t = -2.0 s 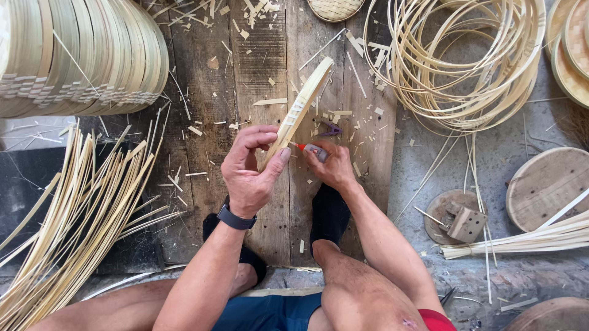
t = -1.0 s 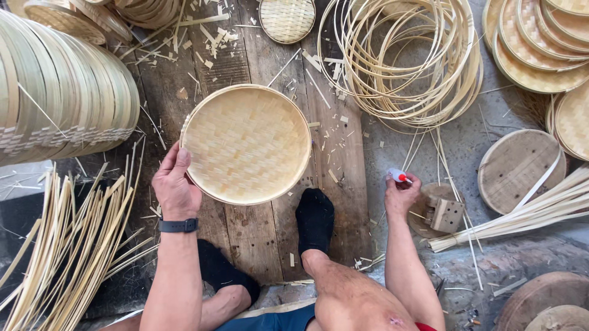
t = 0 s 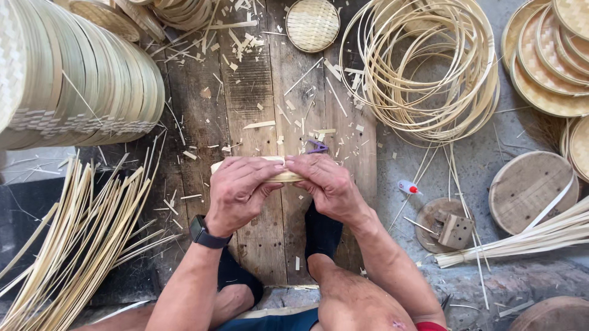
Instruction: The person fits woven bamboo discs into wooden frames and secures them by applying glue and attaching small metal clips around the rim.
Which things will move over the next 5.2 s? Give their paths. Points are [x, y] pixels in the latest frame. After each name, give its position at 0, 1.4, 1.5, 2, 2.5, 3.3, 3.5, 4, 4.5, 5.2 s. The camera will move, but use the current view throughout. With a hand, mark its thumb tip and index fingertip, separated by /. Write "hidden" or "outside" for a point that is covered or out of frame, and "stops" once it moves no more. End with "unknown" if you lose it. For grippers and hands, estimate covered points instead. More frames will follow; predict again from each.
purple clip: [318, 147] [318, 147] [318, 147] [318, 147] [318, 147] [318, 147] [318, 147] [357, 125] [299, 111] [287, 106]
round woven bamboo tray: hidden hidden hidden [217, 139] [277, 159] [277, 161] [279, 161] [283, 162] [286, 160] [278, 154]
thin bamboo hoop: hidden [408, 60] [421, 54] [345, 182] [286, 176] [277, 162] [279, 161] [283, 162] [286, 160] [278, 154]
right hand: [298, 181]/[288, 163] [443, 99]/[441, 101] [451, 103]/[449, 102] [311, 156]/[303, 153] [327, 148]/[330, 143] [310, 127]/[310, 122] [310, 126]/[310, 122] [348, 135]/[348, 122] [306, 119]/[309, 108] [293, 208]/[295, 195]

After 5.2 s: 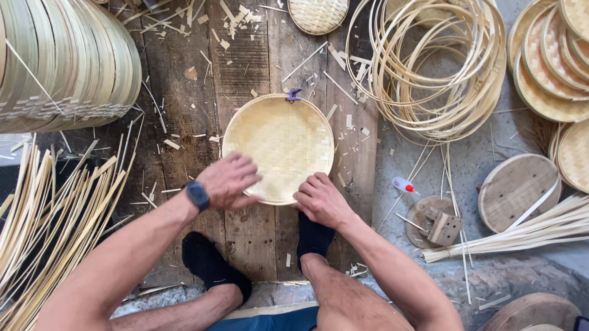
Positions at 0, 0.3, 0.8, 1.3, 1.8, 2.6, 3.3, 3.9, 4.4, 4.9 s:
round woven bamboo tray: [278, 149] [276, 148] [276, 143] [276, 142] [272, 140] [273, 133] [274, 144] stops
thin bamboo hoop: [278, 149] [276, 148] [276, 143] [276, 142] [272, 140] [273, 133] [274, 144] stops
left hand: [262, 191]/[259, 171] [249, 200]/[246, 190] [256, 198]/[241, 192] [257, 196]/[243, 187] [244, 191]/[244, 185] [252, 189]/[249, 181] [265, 201]/[253, 194] [269, 199]/[259, 191] stops
right hand: [294, 209]/[296, 196] [293, 206]/[300, 196] [290, 201]/[299, 192] [287, 198]/[297, 188] [303, 193]/[297, 192] [283, 195]/[286, 186] [314, 132]/[329, 120] [255, 104]/[274, 96] [263, 105]/[273, 100] [311, 111]/[319, 114]

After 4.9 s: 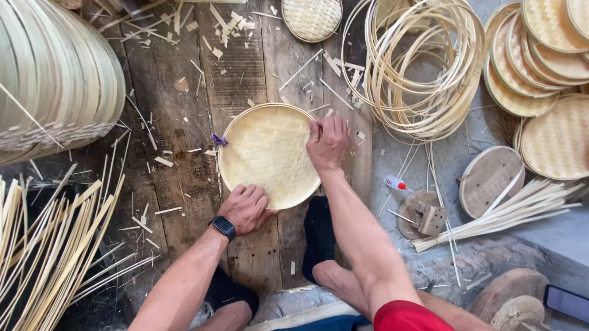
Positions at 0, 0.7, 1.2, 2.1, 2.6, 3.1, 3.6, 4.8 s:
round woven bamboo tray: [271, 156] [265, 152] [263, 148] [264, 143] [264, 137] [264, 141] [266, 140] [271, 147]
thin bamboo hoop: [271, 156] [265, 152] [263, 148] [264, 143] [264, 137] [264, 141] [266, 140] [271, 147]
left hand: [275, 212]/[261, 206] [271, 210]/[261, 208] [270, 204]/[262, 202] [255, 198]/[252, 194] [260, 194]/[260, 194] [259, 197]/[258, 193] [250, 184]/[242, 179] [258, 189]/[256, 201]
right hand: [308, 121]/[316, 124] [358, 212]/[360, 199] [287, 201]/[284, 198] [283, 204]/[283, 197] [276, 195]/[275, 194] [282, 196]/[282, 184] [282, 197]/[286, 183] [304, 184]/[317, 188]

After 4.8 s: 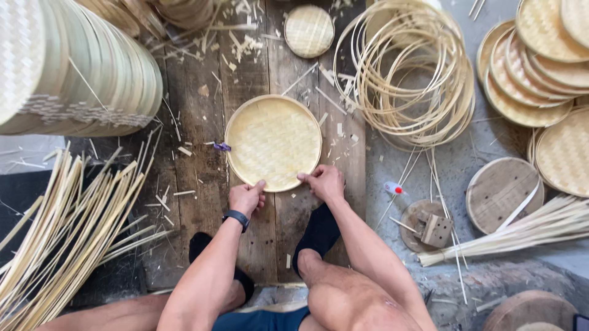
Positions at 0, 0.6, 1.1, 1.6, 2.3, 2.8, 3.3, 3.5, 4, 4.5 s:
purple clip: [222, 147] [222, 147] [222, 147] [222, 147] [297, 157] [346, 163] hidden hidden hidden [361, 175]
round woven bamboo tray: [273, 143] [265, 157] [261, 152] [270, 145] [270, 148] [275, 137] [274, 136] [283, 137] [283, 141] [312, 170]
thin bamboo hoop: [273, 143] [265, 157] [261, 152] [270, 145] [270, 148] [275, 137] [274, 136] [283, 137] [283, 141] [312, 170]
left hand: [261, 181]/[259, 192] [259, 205]/[264, 202] [291, 191]/[286, 191] [287, 191]/[283, 187] [282, 198]/[284, 190] [275, 188]/[275, 182] [288, 188]/[283, 184] [279, 186]/[280, 183] [299, 184]/[293, 179] [308, 165]/[308, 149]
right hand: [300, 177]/[313, 183] [310, 176]/[318, 181] [302, 174]/[312, 181] [303, 173]/[312, 180] [316, 171]/[313, 156] [337, 158]/[334, 159] [310, 165]/[326, 170] [315, 164]/[327, 168] [315, 165]/[329, 165] [334, 164]/[336, 148]

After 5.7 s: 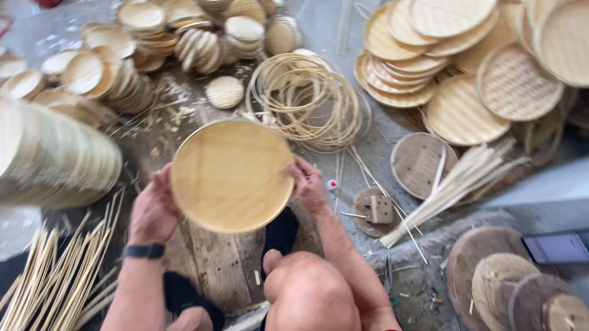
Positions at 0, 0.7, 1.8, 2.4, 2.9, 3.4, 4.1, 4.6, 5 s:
round woven bamboo tray: [233, 176] [246, 161] [243, 173] [293, 148] hidden hidden hidden hidden hidden
thin bamboo hoop: [233, 176] [246, 161] [243, 173] [293, 148] hidden hidden hidden hidden hidden
thin bamboo hoop: hidden hidden hidden hidden hidden hidden [345, 150] [239, 205] [241, 202]
left hand: [156, 177]/[174, 168] [188, 179]/[201, 169] [248, 216]/[244, 215] [194, 203]/[187, 194] [189, 167]/[186, 162] [179, 178]/[176, 169] [213, 223]/[207, 219] [229, 176]/[227, 163] [228, 172]/[228, 167]
right hand: [288, 166]/[283, 156] [298, 167]/[302, 154] [257, 210]/[263, 204] [335, 160]/[334, 159] [314, 188]/[311, 190] [348, 131]/[356, 133] [346, 142]/[348, 142] [263, 173]/[262, 170] [264, 171]/[263, 169]

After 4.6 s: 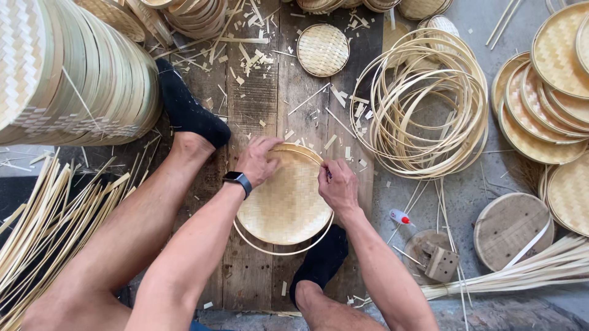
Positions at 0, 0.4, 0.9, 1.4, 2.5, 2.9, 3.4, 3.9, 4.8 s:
purple clip: hidden hidden [336, 168] [301, 147] [289, 143] stops
round woven bamboo tray: [283, 194] [285, 194] [285, 196] [287, 196] [279, 191] [278, 187] [278, 186] [275, 186] [274, 176]
thin bamboo hoop: [283, 201] [285, 197] [285, 197] [287, 197] [279, 191] [278, 187] [278, 186] [275, 186] [274, 176]
left hand: [278, 158]/[280, 139] [278, 150]/[279, 144] [276, 150]/[274, 148] [278, 149]/[277, 147] [255, 242]/[249, 233] [257, 234]/[248, 227] [257, 238]/[248, 227] [255, 237]/[245, 227] [256, 227]/[248, 222]
right hand: [323, 169]/[324, 166] [324, 166]/[325, 163] [328, 162]/[330, 156] [303, 150]/[304, 136] [292, 246]/[303, 235] [296, 238]/[296, 234] [295, 237]/[300, 225] [287, 240]/[292, 229] [285, 229]/[290, 223]

